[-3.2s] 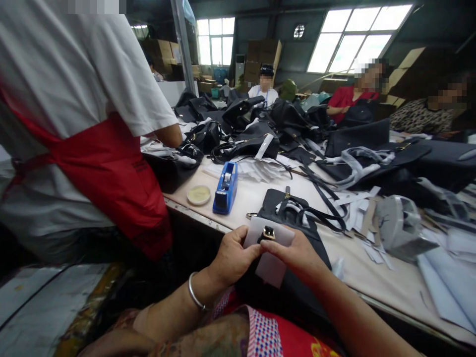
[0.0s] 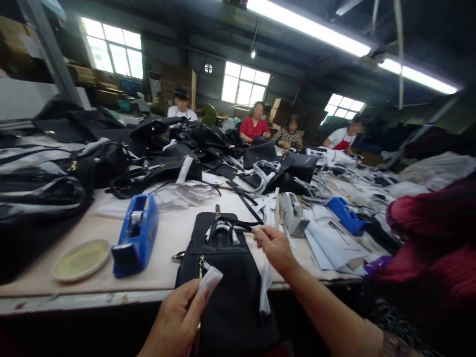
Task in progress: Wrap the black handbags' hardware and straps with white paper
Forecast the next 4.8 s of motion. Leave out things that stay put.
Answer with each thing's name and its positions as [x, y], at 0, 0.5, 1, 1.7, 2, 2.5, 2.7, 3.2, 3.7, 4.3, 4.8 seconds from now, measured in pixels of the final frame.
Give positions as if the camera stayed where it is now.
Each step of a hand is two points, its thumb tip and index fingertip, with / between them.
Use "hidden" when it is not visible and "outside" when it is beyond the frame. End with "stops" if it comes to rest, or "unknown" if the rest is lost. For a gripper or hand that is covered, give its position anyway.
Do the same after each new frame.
white wrapping paper: [209, 283] [212, 282] [215, 282] [223, 291] [222, 290] [204, 310] [196, 312] [210, 316] [216, 308] [212, 302] [214, 298]
right hand: [258, 229]/[256, 237] [302, 208]/[302, 210] unknown

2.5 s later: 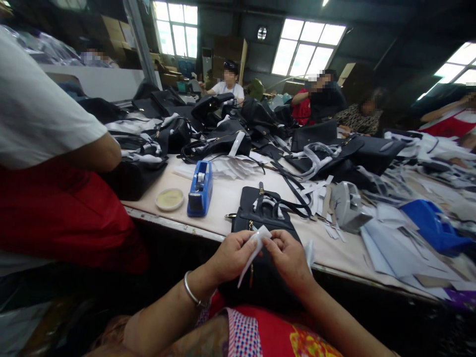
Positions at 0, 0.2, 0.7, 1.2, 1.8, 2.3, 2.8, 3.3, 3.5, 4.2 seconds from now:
white wrapping paper: [254, 251] [249, 249] [260, 256] [264, 253] [260, 249] [261, 247] [263, 245] [274, 239] [271, 239] [263, 239]
left hand: [261, 240]/[265, 248] [258, 239]/[266, 237] [248, 261]/[260, 260] [249, 267]/[256, 273] [248, 261]/[256, 259] unknown
right hand: [263, 238]/[266, 241] [265, 238]/[259, 245] [268, 241]/[269, 248] [255, 265]/[257, 265] [283, 239]/[280, 234] unknown

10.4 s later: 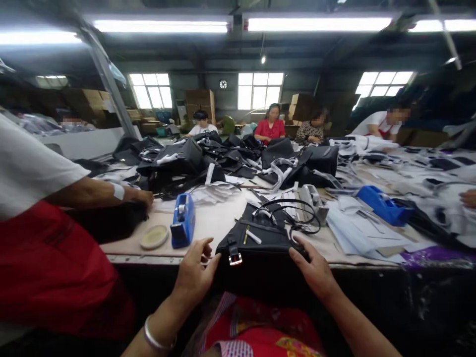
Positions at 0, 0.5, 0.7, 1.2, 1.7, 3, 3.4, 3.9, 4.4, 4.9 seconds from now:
black handbag with gold zipper: [262, 246] [258, 253] [257, 259] [251, 244] [247, 239] [256, 252] stops
white wrapping paper: hidden hidden hidden hidden hidden [231, 255] [227, 253] [228, 255] [233, 251] [237, 244]
left hand: [222, 253]/[219, 242] [236, 230]/[238, 245] [234, 240]/[237, 255] [225, 239]/[230, 257] [224, 236]/[231, 252] [223, 245]/[222, 240] [220, 248]/[218, 256] [217, 239]/[228, 252] [233, 241]/[239, 248] [237, 247]/[245, 241]
right hand: [291, 247]/[292, 237] [287, 261]/[286, 253] [278, 257]/[279, 250] [224, 234]/[230, 241] [227, 200]/[223, 194] [229, 243]/[227, 242] [218, 246]/[222, 240] [229, 233]/[229, 234] [243, 238]/[239, 233] [241, 243]/[238, 244]

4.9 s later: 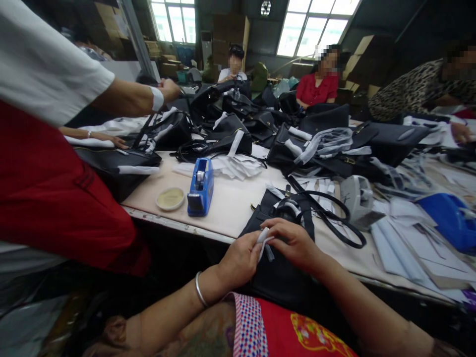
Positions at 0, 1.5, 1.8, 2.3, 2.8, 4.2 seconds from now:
white wrapping paper: [263, 239] [272, 241] [273, 243] [276, 245] [271, 242] [269, 252]
left hand: [264, 245]/[273, 237] [276, 244]/[274, 250] [273, 249]/[274, 248] [270, 256]/[272, 240] [270, 248]/[272, 246] [254, 261]/[262, 265]

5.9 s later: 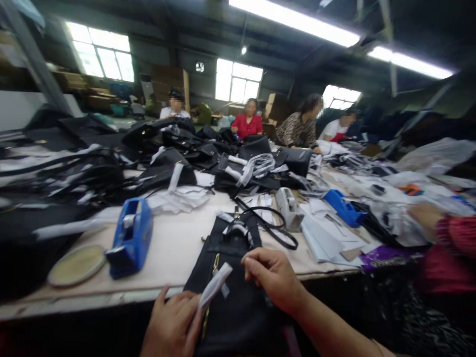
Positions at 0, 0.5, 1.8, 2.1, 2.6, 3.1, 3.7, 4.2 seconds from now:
white wrapping paper: [214, 286] [207, 294] [206, 304] [203, 304] [194, 317] [197, 314] [204, 306] [201, 299]
left hand: [199, 310]/[207, 302] [197, 322]/[195, 289] [195, 332]/[192, 307] [196, 330]/[191, 297] [196, 330]/[186, 290] [197, 333]/[180, 287] [195, 333]/[198, 325] [187, 324]/[194, 319]
right hand: [245, 256]/[244, 267] [199, 311]/[202, 333] [197, 324]/[201, 295] [193, 318]/[196, 287] [188, 309]/[192, 275] [188, 341]/[187, 295] [191, 349]/[192, 311] [193, 326]/[210, 322]

